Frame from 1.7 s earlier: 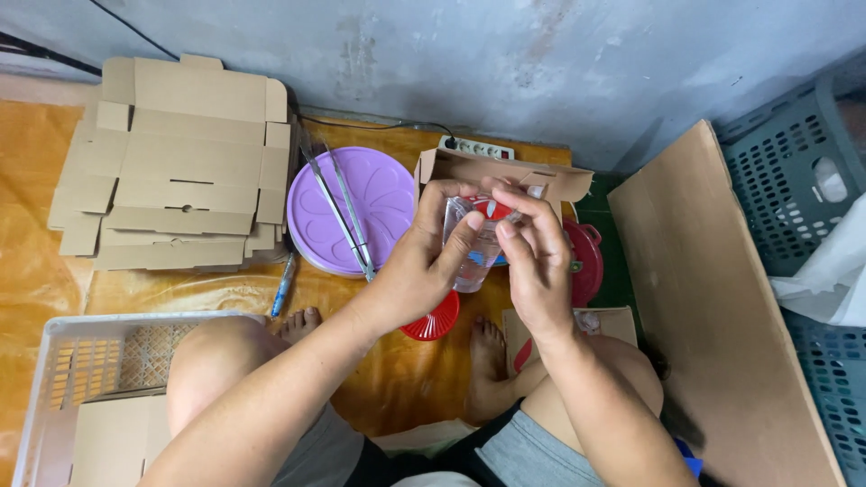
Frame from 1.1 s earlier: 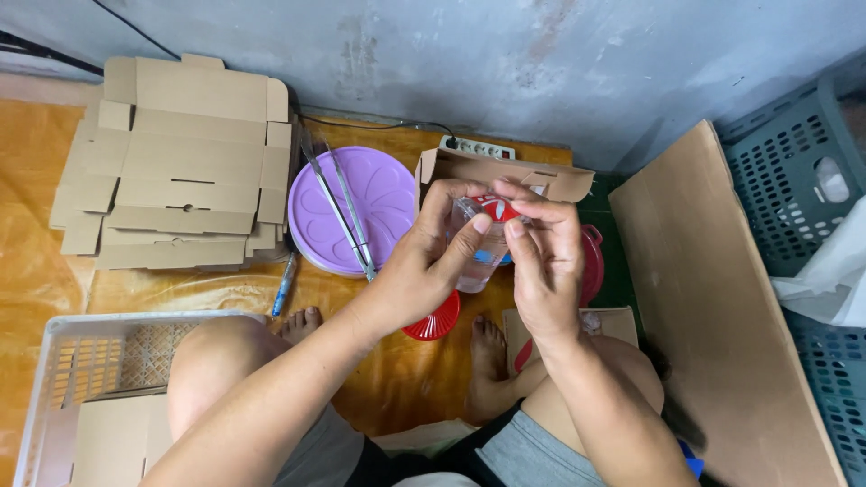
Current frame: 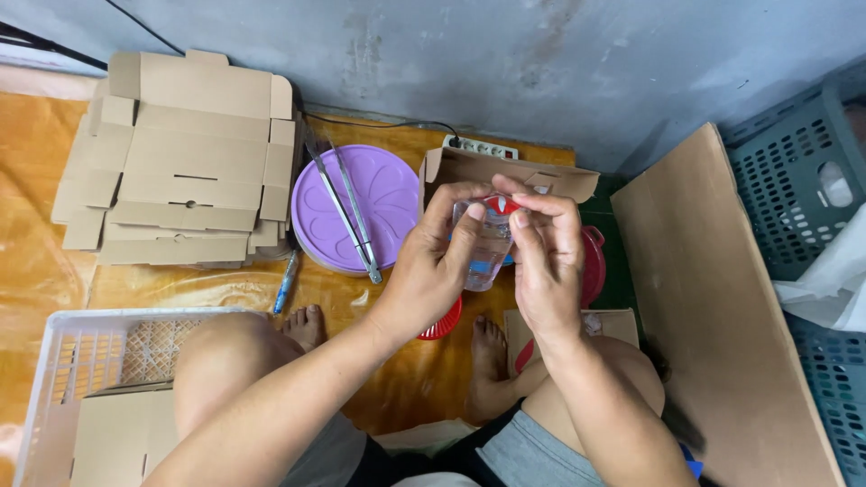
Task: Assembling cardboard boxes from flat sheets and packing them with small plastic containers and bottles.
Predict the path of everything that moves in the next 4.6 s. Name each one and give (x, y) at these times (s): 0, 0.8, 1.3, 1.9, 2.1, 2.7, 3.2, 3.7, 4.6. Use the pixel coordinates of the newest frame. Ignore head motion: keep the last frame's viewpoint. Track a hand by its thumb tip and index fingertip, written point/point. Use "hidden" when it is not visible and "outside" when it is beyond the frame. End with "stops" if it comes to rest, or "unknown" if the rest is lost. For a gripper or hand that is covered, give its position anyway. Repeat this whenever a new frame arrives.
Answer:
left hand: (474, 209)/(492, 190) (481, 219)/(459, 154) (474, 207)/(481, 190) stops
right hand: (520, 215)/(519, 202) (524, 207)/(522, 192) (515, 214)/(517, 199) (509, 208)/(509, 199) (509, 207)/(510, 201) (510, 206)/(508, 199) (508, 209)/(506, 194) (512, 204)/(506, 198) (494, 217)/(498, 194)

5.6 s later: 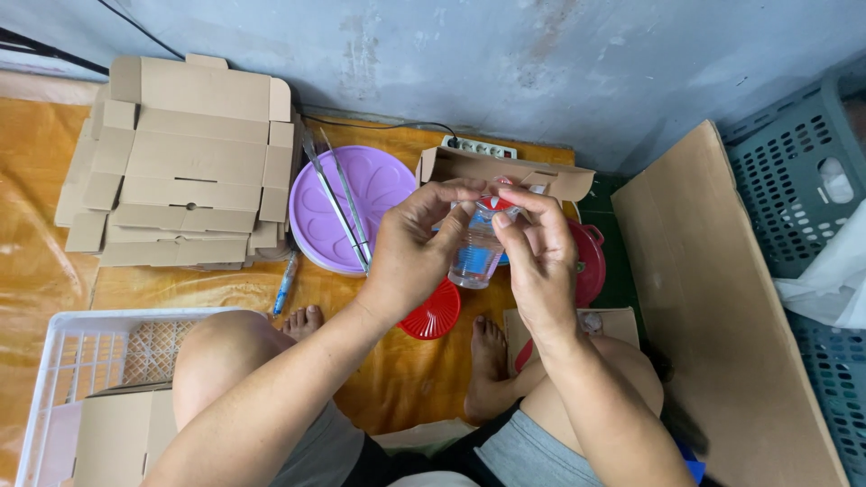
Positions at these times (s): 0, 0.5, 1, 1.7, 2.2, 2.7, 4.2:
clear plastic water cup with red label: (479, 242) (482, 240) (482, 240) (480, 243) (481, 243) (481, 244) (486, 206)
left hand: (468, 207)/(478, 197) (479, 214)/(476, 177) (477, 214)/(478, 184) (475, 214)/(482, 196) (473, 213)/(477, 191) (470, 211)/(479, 195) (501, 207)/(482, 193)
right hand: (495, 216)/(500, 196) (511, 211)/(503, 194) (510, 209)/(504, 197) (496, 213)/(500, 194) (500, 212)/(500, 198) (513, 205)/(498, 199) (603, 198)/(612, 186)

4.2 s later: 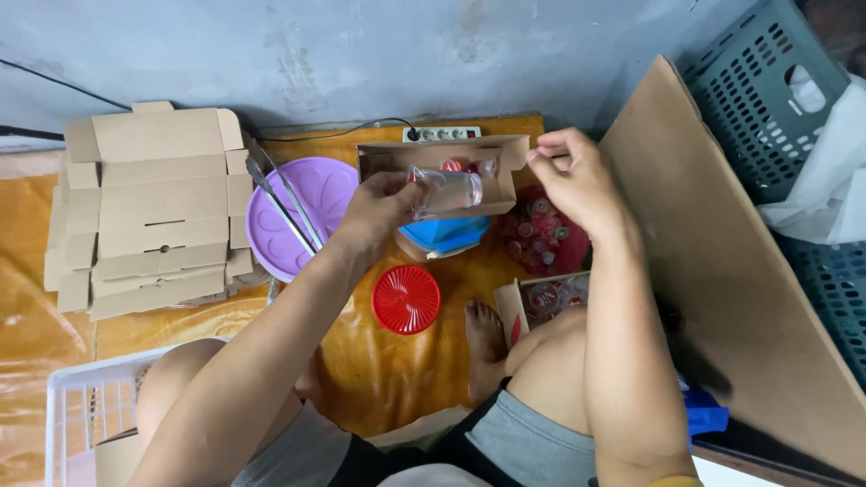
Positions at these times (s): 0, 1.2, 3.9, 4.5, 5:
clear plastic water cup with red label: (445, 191) (473, 183) (477, 199) stops
left hand: (431, 189)/(416, 179) (475, 176)/(445, 185) (214, 215)/(214, 240) (302, 214)/(304, 194) (313, 222)/(321, 209)
right hand: (527, 159)/(537, 145) (512, 189)/(513, 183) (588, 402)/(592, 404) (526, 222)/(526, 219) (500, 217)/(502, 213)

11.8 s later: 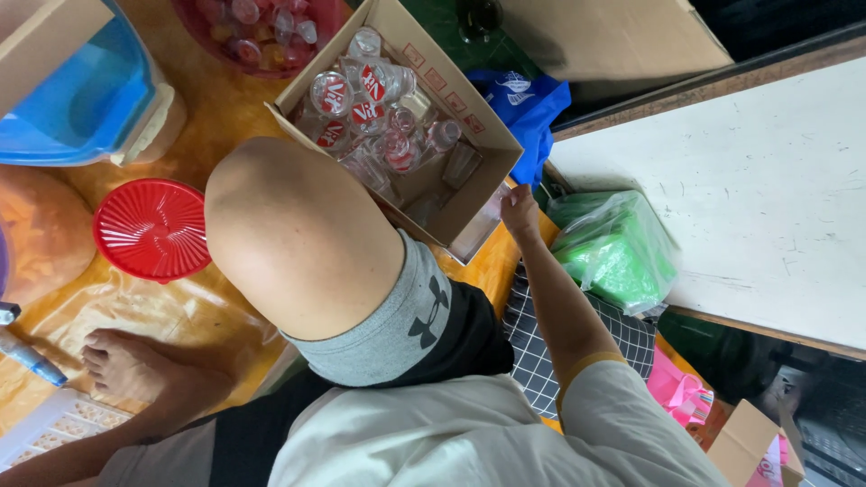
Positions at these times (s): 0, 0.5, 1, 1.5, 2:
small clear zip bag: (506, 193) (515, 183) (549, 149) outside outside
right hand: (505, 198)/(507, 193) (514, 186)/(517, 189) (576, 145)/(571, 146) outside outside

